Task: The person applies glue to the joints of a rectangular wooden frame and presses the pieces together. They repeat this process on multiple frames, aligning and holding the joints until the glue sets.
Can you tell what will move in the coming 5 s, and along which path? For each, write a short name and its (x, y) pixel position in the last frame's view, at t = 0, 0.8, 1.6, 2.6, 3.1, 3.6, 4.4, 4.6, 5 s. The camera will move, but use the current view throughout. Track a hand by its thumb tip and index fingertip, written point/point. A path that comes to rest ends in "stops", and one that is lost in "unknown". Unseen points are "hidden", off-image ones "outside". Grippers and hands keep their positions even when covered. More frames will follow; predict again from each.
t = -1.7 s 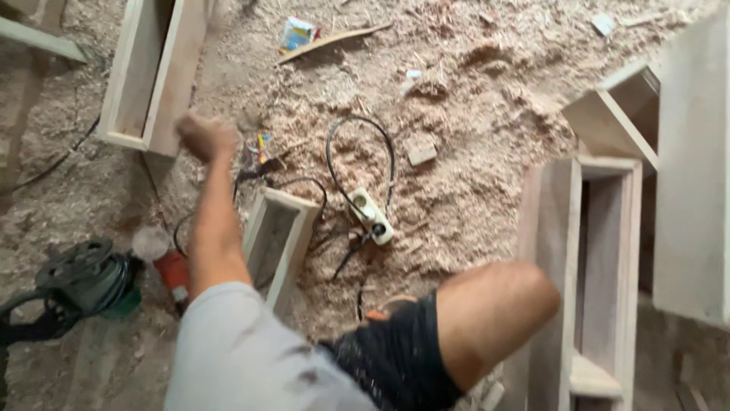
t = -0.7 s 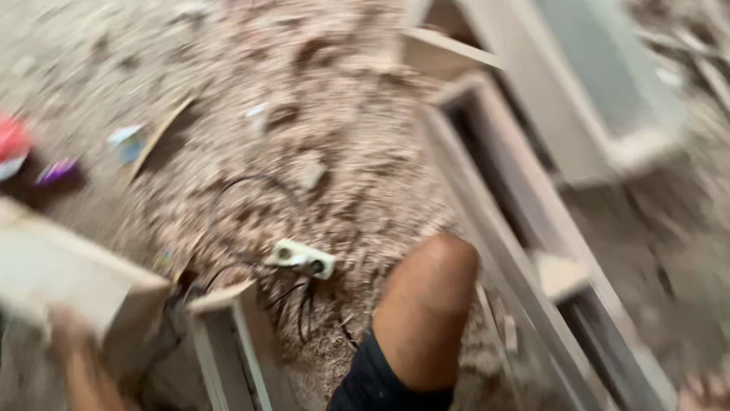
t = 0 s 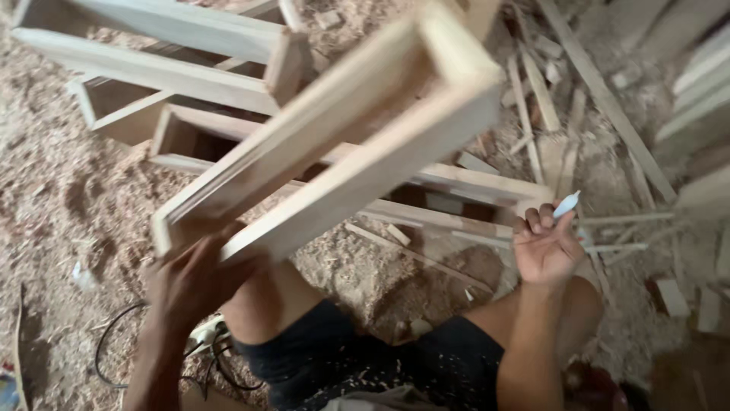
rectangular wooden frame: (331, 143) (436, 180) (409, 173) (420, 171) (420, 171) (420, 171) (377, 185) (366, 173) (370, 176)
small white glue bottle: (565, 207) (500, 229) (299, 177) (294, 160) (293, 163) (272, 164) (259, 144) (270, 145) (270, 155)
left hand: (257, 267)/(233, 241) (405, 240)/(398, 205) (302, 175)/(302, 160) (302, 159)/(299, 157) (299, 163)/(296, 162) (280, 162)/(278, 159) (267, 145)/(275, 141) (278, 147)/(284, 146) (272, 158)/(280, 153)
right hand: (574, 215)/(559, 206) (509, 238)/(496, 229) (436, 154)/(437, 158) (445, 90)/(444, 86) (420, 104)/(424, 100) (423, 107)/(427, 106) (294, 153)/(296, 145) (289, 150)/(285, 140) (299, 154)/(302, 146)

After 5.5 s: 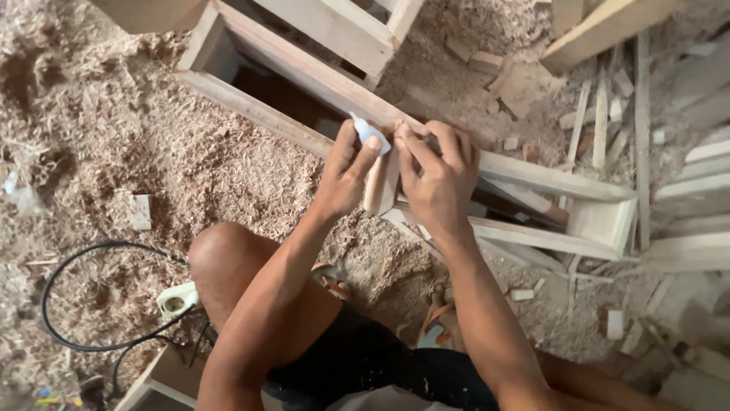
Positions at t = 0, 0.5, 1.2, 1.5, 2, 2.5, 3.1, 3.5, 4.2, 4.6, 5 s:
rectangular wooden frame: (500, 194) (520, 196) (543, 203) (534, 196) (537, 203) (528, 202) (530, 202) (529, 203) (525, 205) (525, 205) (517, 204)
small white glue bottle: (371, 135) (356, 134) (351, 134) (352, 137) (362, 140) (364, 140) (370, 139) (368, 141) (373, 149) (445, 147) (445, 150)
left hand: (375, 141)/(379, 137) (356, 133)/(367, 130) (349, 131)/(363, 132) (351, 135)/(361, 132) (363, 141)/(372, 134) (364, 141)/(373, 136) (374, 143)/(378, 138) (374, 143)/(376, 141) (378, 162)/(393, 136) (397, 168)/(384, 110) (397, 184)/(381, 126)
right hand: (400, 146)/(406, 133) (376, 153)/(405, 124) (377, 159)/(407, 131) (378, 160)/(403, 134) (391, 164)/(416, 135) (387, 167)/(405, 133) (389, 166)/(404, 132) (384, 170)/(400, 136) (371, 180)/(379, 148) (443, 162)/(431, 148) (448, 153)/(447, 146)

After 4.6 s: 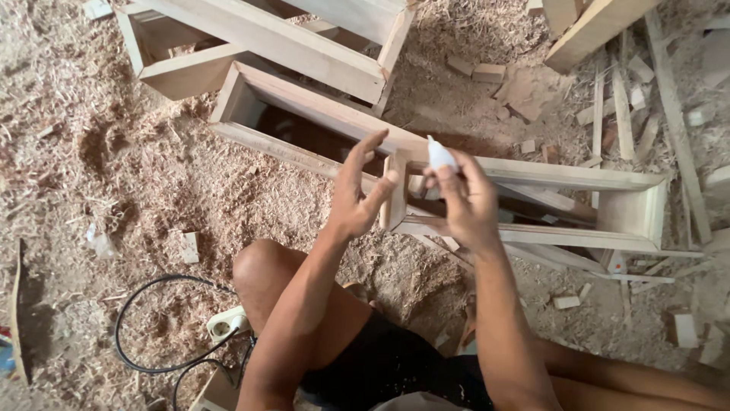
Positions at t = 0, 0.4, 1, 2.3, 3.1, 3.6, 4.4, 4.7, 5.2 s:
small white glue bottle: (440, 158) (443, 160) (430, 154) (427, 155) (428, 156) (430, 157) (360, 153) (343, 156) (332, 229)
left hand: (396, 182)/(382, 132) (402, 197)/(385, 146) (406, 197)/(384, 147) (407, 198)/(385, 147) (407, 198)/(385, 149) (407, 196)/(385, 148) (367, 156)/(372, 138) (345, 161)/(351, 138) (347, 226)/(349, 216)
right hand: (440, 171)/(429, 160) (446, 163)/(446, 156) (431, 154)/(433, 149) (427, 158)/(431, 149) (429, 158)/(432, 151) (431, 157)/(434, 154) (376, 162)/(360, 155) (474, 107)/(467, 112) (517, 96)/(523, 86)

